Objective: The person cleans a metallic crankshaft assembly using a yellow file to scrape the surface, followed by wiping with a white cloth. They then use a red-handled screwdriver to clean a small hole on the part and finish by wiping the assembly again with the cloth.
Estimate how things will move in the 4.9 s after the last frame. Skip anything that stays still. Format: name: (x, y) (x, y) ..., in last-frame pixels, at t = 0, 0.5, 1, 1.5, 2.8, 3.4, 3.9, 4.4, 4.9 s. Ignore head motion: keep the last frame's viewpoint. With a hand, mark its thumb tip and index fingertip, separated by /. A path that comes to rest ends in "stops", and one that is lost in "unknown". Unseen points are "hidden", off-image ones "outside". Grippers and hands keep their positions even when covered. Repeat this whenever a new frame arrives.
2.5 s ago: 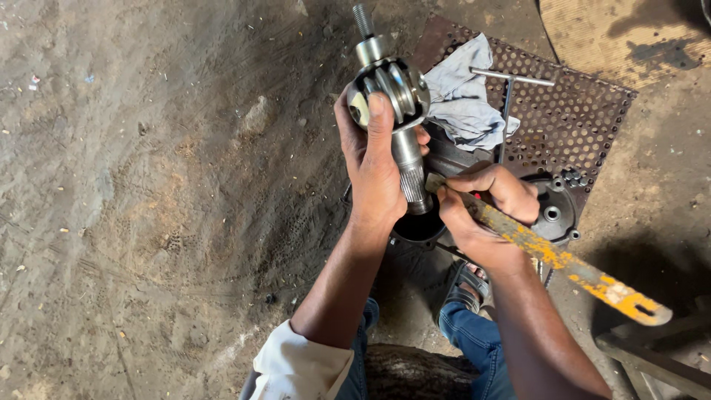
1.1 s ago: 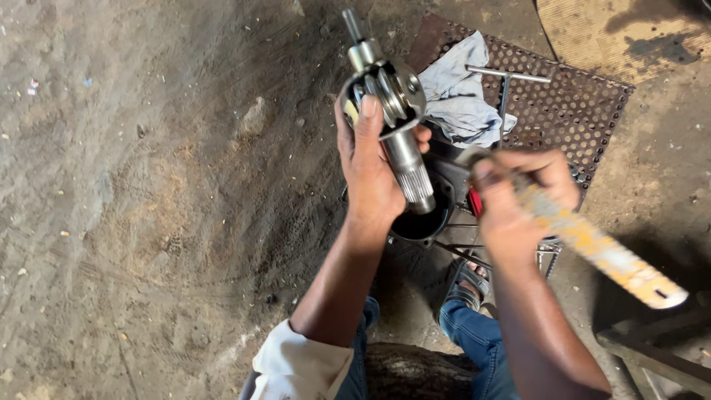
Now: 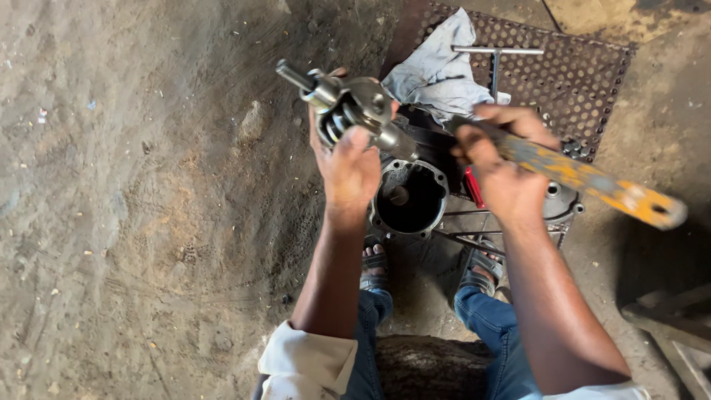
worn yellow flat file blade: (564, 171) (509, 165) (512, 151) (495, 156) (511, 155) (493, 165) (508, 160) (497, 167) (508, 170)
left hand: (363, 127)/(339, 71) (344, 104)/(332, 70) (322, 93)/(325, 72) (326, 94)/(324, 76) (324, 94)/(324, 76) stops
right hand: (473, 132)/(480, 122) (442, 143)/(448, 136) (446, 143)/(451, 134) (441, 148)/(448, 137) (443, 149)/(450, 144) (434, 149)/(442, 144) (431, 152)/(440, 148) stops

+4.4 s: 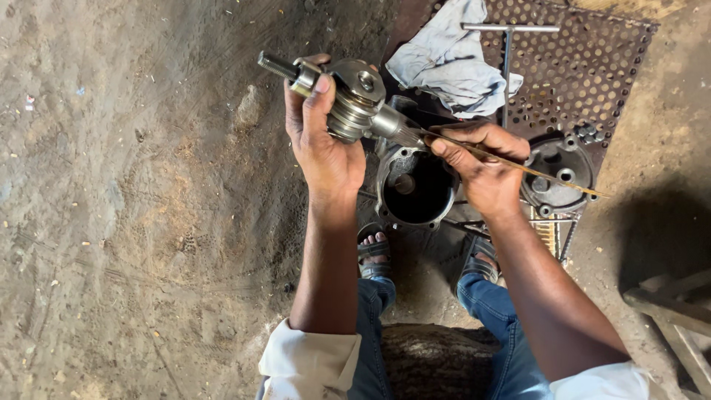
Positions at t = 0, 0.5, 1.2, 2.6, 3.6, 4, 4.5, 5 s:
worn yellow flat file blade: (507, 161) (518, 164) (506, 167) (489, 175) (496, 168) (496, 164) (513, 165) (501, 168)
left hand: (322, 85)/(319, 62) (326, 87)/(322, 63) (329, 86)/(326, 64) (321, 88)/(321, 66) (317, 78)/(318, 79) stops
right hand: (443, 141)/(453, 138) (441, 143)/(453, 141) (433, 144)/(445, 151) (432, 147)/(443, 147) (439, 136)/(448, 146) (432, 139)/(442, 147) (444, 142)/(451, 147) (439, 140)/(450, 149)

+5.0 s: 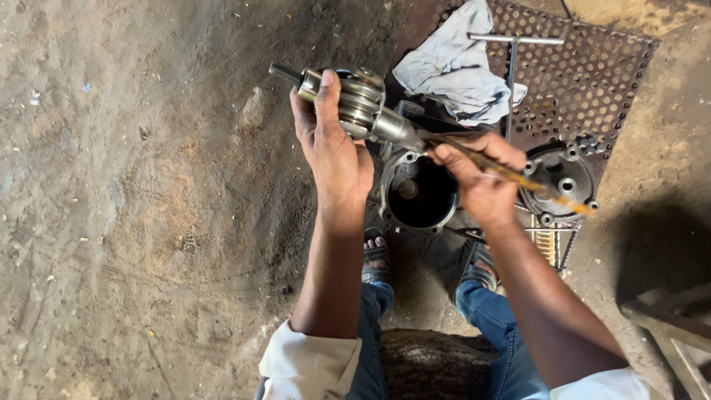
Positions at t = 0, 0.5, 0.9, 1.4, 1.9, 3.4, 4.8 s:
worn yellow flat file blade: (504, 172) (530, 168) (516, 169) (501, 172) (503, 168) (534, 158) (526, 169)

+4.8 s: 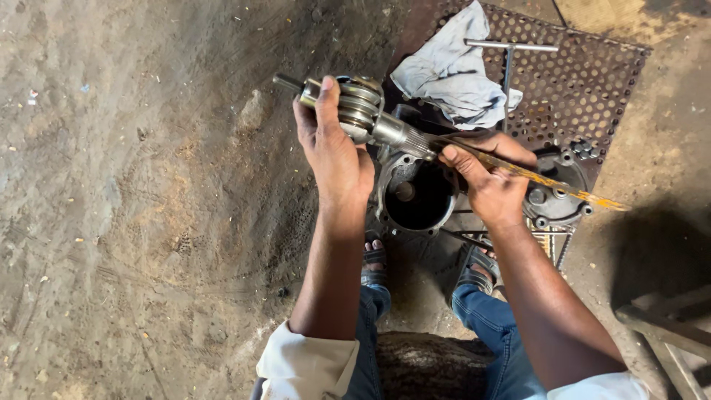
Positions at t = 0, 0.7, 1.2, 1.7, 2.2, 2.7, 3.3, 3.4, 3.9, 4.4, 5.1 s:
worn yellow flat file blade: (526, 172) (498, 178) (506, 170) (525, 172) (496, 175) (510, 172) (497, 173) (507, 170) (503, 167) (505, 166) (509, 168)
left hand: (326, 86)/(323, 90) (333, 83)/(333, 86) (329, 84)/(327, 87) (329, 82)/(328, 85) (329, 83)/(329, 88) (324, 87)/(325, 92) (323, 87)/(324, 90) (324, 87)/(325, 92) (334, 81)/(321, 89) (371, 102)/(323, 82) (370, 96)/(323, 87)
right hand: (449, 146)/(461, 154) (440, 148)/(451, 155) (437, 149)/(448, 158) (454, 150)/(463, 159) (435, 150)/(444, 150) (447, 149)/(455, 157) (436, 149)/(446, 156) (441, 147)/(452, 159) (438, 147)/(451, 156) (439, 145)/(451, 156) (446, 153)/(458, 158)

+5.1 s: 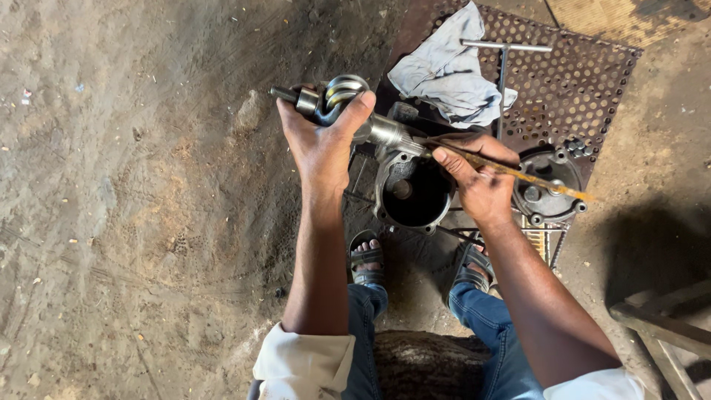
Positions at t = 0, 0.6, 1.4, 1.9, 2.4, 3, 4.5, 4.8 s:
right hand: (441, 153)/(452, 158) (448, 151)/(460, 157) (433, 145)/(444, 158) (434, 143)/(448, 155) (414, 158)/(424, 160) (443, 153)/(451, 141) (425, 148)/(432, 138) (419, 150)/(424, 140)

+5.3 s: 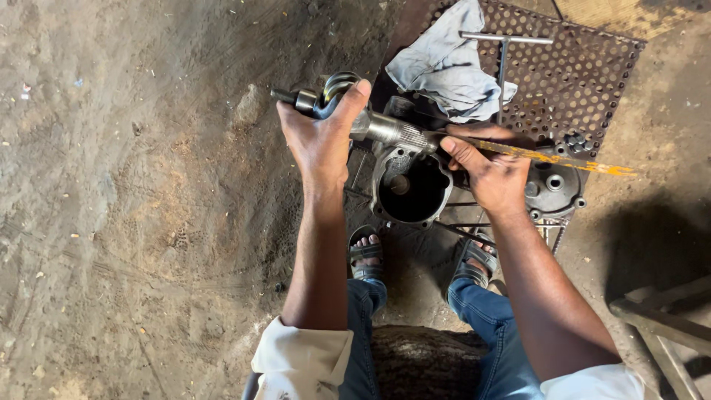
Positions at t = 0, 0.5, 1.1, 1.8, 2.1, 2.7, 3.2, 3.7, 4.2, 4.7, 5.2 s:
worn yellow flat file blade: (529, 153) (507, 164) (491, 166) (521, 154) (502, 160) (515, 153) (538, 154) (520, 163) (495, 167) (504, 166) (525, 170)
left hand: (357, 84)/(313, 92) (346, 90)/(316, 97) (357, 87)/(318, 90) (355, 85)/(316, 95) (354, 87)/(316, 92) (353, 86)/(316, 95) (356, 85)/(316, 92) (354, 79)/(318, 101) stops
right hand: (447, 142)/(453, 135) (437, 146)/(443, 136) (422, 147)/(430, 132) (443, 140)/(452, 133) (430, 144)/(438, 136) (433, 142)/(439, 132) (455, 136)/(465, 124) (441, 148)/(450, 136) (432, 145)/(441, 133) (429, 148)/(436, 136) (446, 152)/(453, 140)

